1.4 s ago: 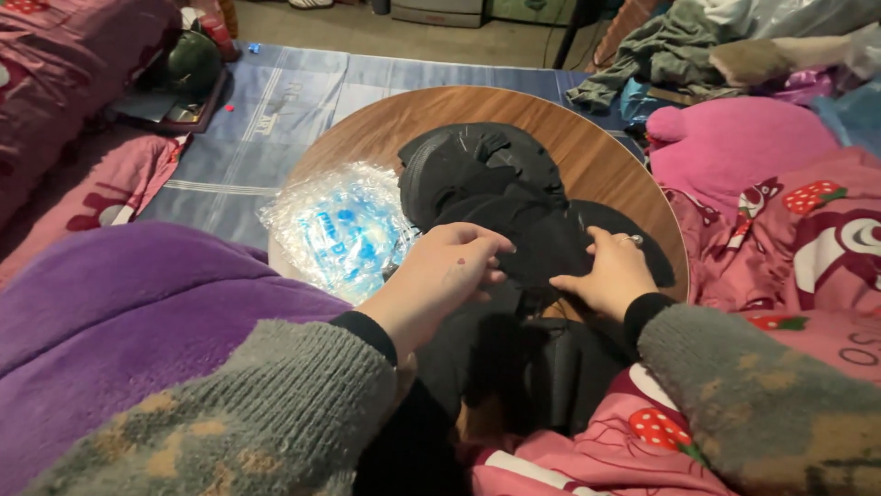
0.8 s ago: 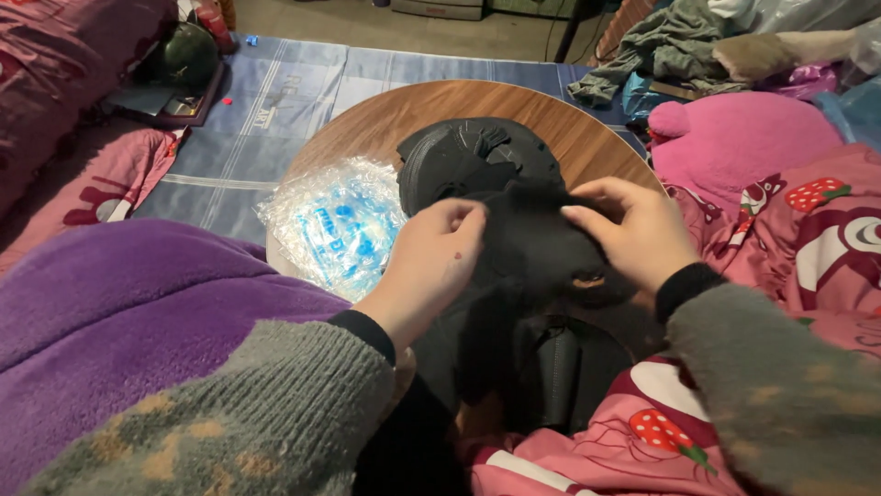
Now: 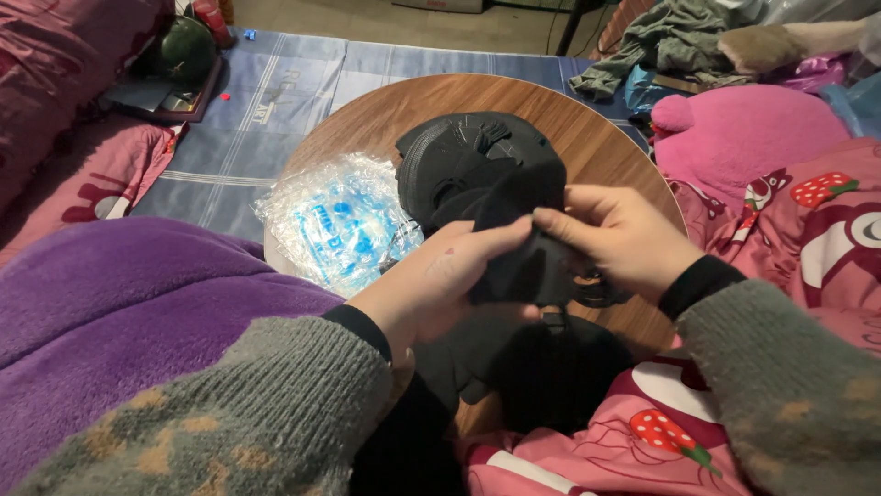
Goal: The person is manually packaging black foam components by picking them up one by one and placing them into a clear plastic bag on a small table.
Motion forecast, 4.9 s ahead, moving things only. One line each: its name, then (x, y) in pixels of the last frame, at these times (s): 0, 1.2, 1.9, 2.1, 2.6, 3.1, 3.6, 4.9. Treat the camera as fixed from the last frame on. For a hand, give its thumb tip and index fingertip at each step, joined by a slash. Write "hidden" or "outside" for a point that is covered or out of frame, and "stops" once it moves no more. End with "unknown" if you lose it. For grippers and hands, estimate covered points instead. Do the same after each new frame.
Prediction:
black foam piece: (523, 241) (505, 230) (506, 220) (506, 220) (504, 221) stops
left hand: (541, 212)/(542, 241) (492, 185)/(496, 218) (496, 178)/(491, 211) (494, 184)/(499, 217) (495, 180)/(501, 215) (500, 185)/(501, 222) (503, 185)/(508, 220) (486, 198)/(493, 229)
right hand: (532, 214)/(534, 223) (533, 259)/(555, 251) (532, 264)/(557, 237) (527, 263)/(547, 244) (557, 232)/(580, 201) (530, 268)/(546, 241) (527, 270)/(544, 250) (529, 270)/(549, 243)

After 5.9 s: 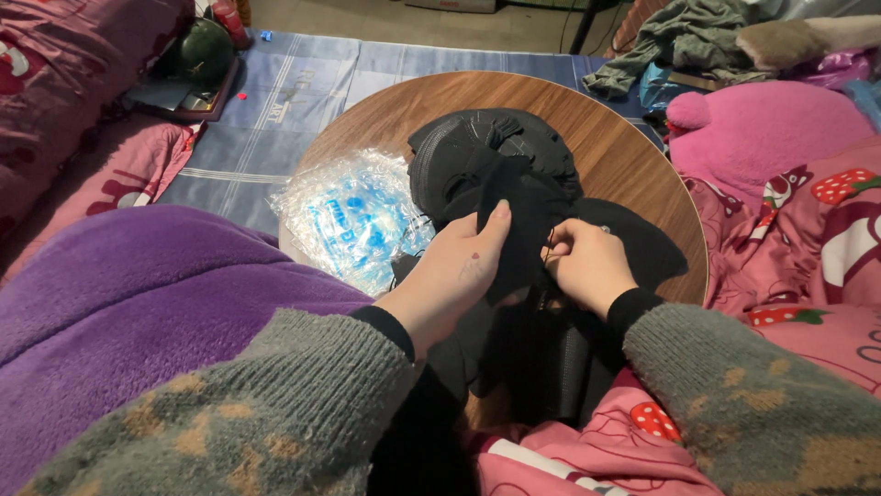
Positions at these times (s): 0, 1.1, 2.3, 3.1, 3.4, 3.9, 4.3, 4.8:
black foam piece: (519, 230) (506, 226) (510, 227) (529, 215) (531, 211) (526, 202) stops
black foam piece: (633, 240) (576, 227) (560, 178) (540, 209) (536, 212) (526, 203) stops
left hand: (501, 200)/(505, 230) (489, 200)/(499, 209) (486, 165)/(546, 191) (509, 162)/(548, 199) (523, 185)/(538, 206) (510, 180)/(526, 204) (513, 184)/(529, 207) (503, 183)/(521, 207)
right hand: (547, 264)/(548, 250) (589, 206)/(578, 198) (602, 138)/(601, 131) (555, 167)/(573, 166) (552, 170)/(568, 168) (558, 157)/(563, 163) (550, 169)/(567, 148) (553, 171)/(583, 160)

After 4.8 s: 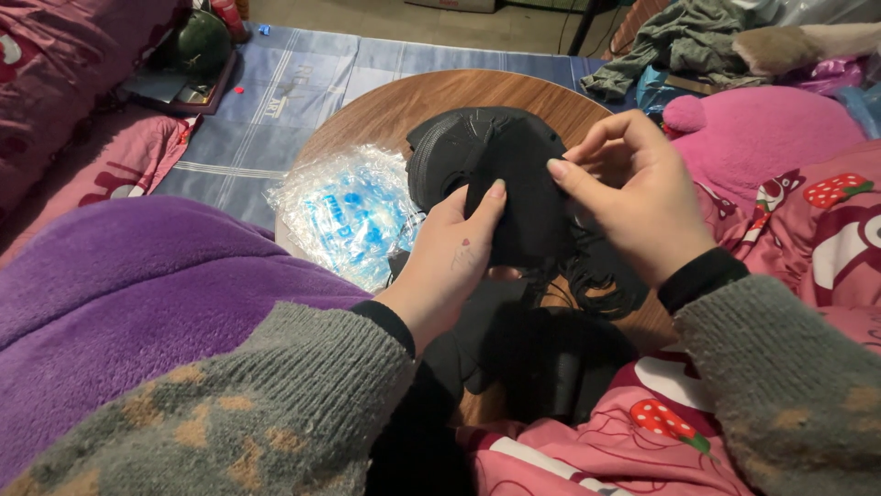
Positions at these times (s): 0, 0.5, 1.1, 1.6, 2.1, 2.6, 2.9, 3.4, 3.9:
black foam piece: (523, 201) (521, 203) (521, 204) (524, 208) (521, 230) stops
black foam piece: (529, 196) (525, 199) (523, 200) (527, 204) (523, 227) stops
left hand: (502, 181)/(519, 205) (502, 182)/(518, 208) (510, 180)/(509, 199) (517, 186)/(515, 200) (514, 200)/(513, 218) stops
right hand: (552, 170)/(582, 159) (546, 185)/(568, 160) (539, 197)/(545, 174) (555, 185)/(562, 177) (539, 208)/(538, 201) (535, 209)/(533, 204) stops

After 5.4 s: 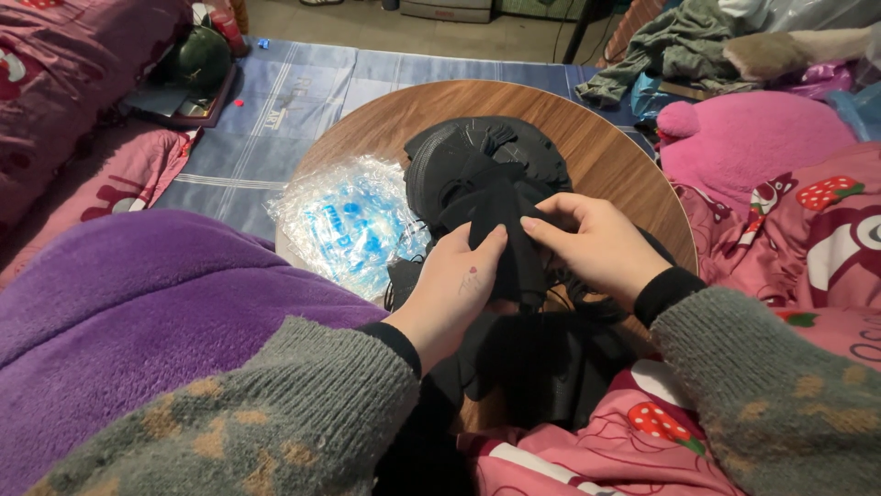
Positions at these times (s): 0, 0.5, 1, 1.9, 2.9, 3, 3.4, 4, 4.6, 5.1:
black foam piece: (513, 242) (515, 245) (530, 265) (525, 236) (526, 234) (520, 227) (517, 230) (517, 231) (478, 219) (481, 216)
black foam piece: (516, 241) (517, 243) (533, 265) (528, 236) (528, 234) (523, 227) (520, 230) (520, 231) hidden hidden
black foam piece: (650, 248) (650, 248) (650, 248) (650, 248) (650, 248) (650, 248) (650, 248) (606, 234) (528, 243) (530, 185)
left hand: (511, 217)/(506, 228) (511, 220)/(504, 229) (523, 239)/(523, 255) (519, 233)/(517, 241) (504, 215)/(510, 206) (488, 208)/(496, 207) (486, 207)/(493, 219) (493, 212)/(491, 222) (485, 179)/(486, 217) (495, 172)/(501, 211)
right hand: (528, 228)/(524, 223) (527, 229)/(523, 226) (531, 234)/(522, 235) (523, 194)/(524, 183) (530, 186)/(545, 171) (555, 200)/(579, 188) (581, 259)/(624, 235) (598, 256)/(606, 265) (509, 233)/(516, 235) (577, 156)/(580, 150)

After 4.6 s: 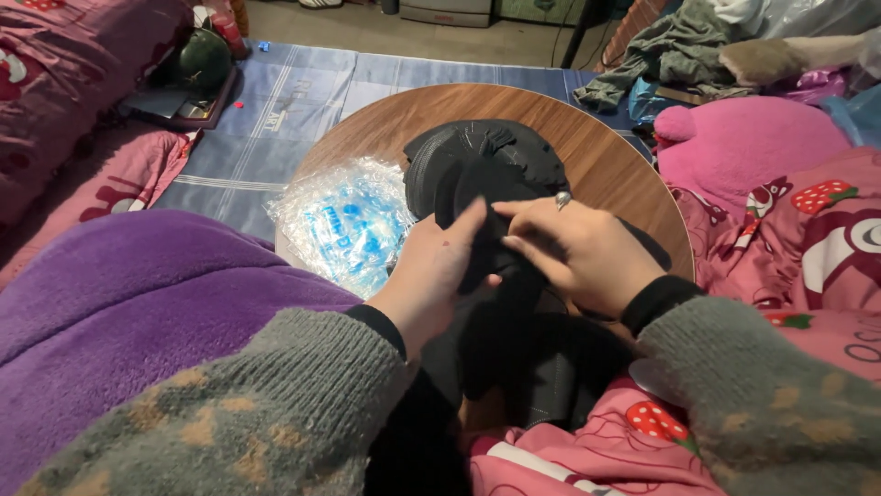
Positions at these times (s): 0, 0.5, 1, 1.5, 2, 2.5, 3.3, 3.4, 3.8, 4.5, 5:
black foam piece: (478, 220) (481, 217) (505, 218) (510, 217) (516, 227) (528, 236) (528, 263) (528, 263) (530, 263) (525, 288) (524, 299)
black foam piece: (530, 241) (528, 188) (519, 210) (513, 219) (515, 233) (529, 242) (540, 262) (540, 262) (541, 268) (528, 306) (531, 321)
left hand: (485, 181)/(486, 219) (495, 174)/(501, 213) (498, 165)/(514, 208) (489, 174)/(505, 202) (522, 195)/(519, 218) (535, 212)/(536, 246) (535, 249)/(527, 270) (532, 249)/(526, 269) (524, 243)/(524, 265) (519, 260)/(522, 277) (515, 271)/(523, 285)
right hand: (509, 235)/(516, 237) (576, 159)/(579, 153) (549, 181)/(547, 165) (568, 164)/(565, 162) (522, 191)/(530, 162) (539, 184)/(538, 152) (521, 199)/(513, 192) (523, 196)/(517, 191) (521, 205)/(521, 181) (510, 236)/(518, 228) (505, 246)/(513, 242)

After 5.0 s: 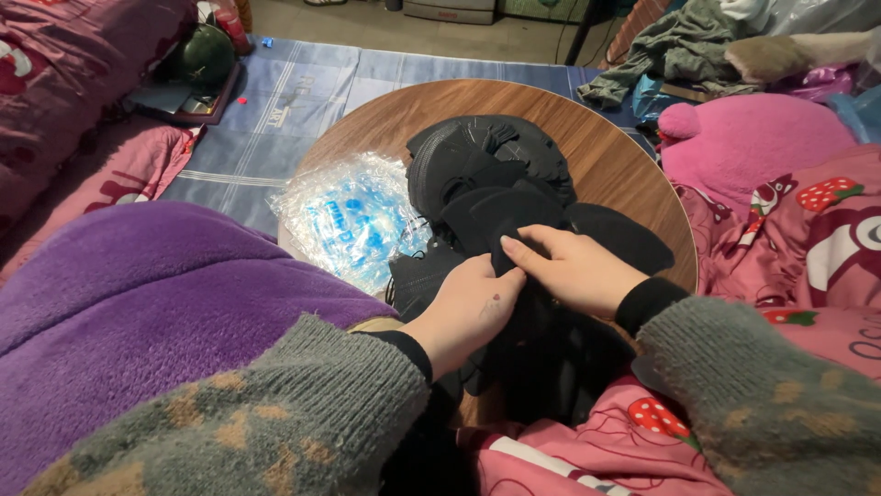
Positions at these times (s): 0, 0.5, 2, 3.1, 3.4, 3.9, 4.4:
left hand: (516, 263)/(523, 279) (517, 265)/(523, 279) (516, 271)/(518, 284) (514, 271)/(515, 281) (515, 271)/(516, 282) (515, 280)/(517, 291) (511, 283)/(513, 293)
right hand: (506, 239)/(514, 235) (504, 240)/(510, 241) (500, 241)/(504, 247) (501, 239)/(504, 244) (500, 241)/(506, 245) (498, 248)/(503, 255) (499, 252)/(503, 258)

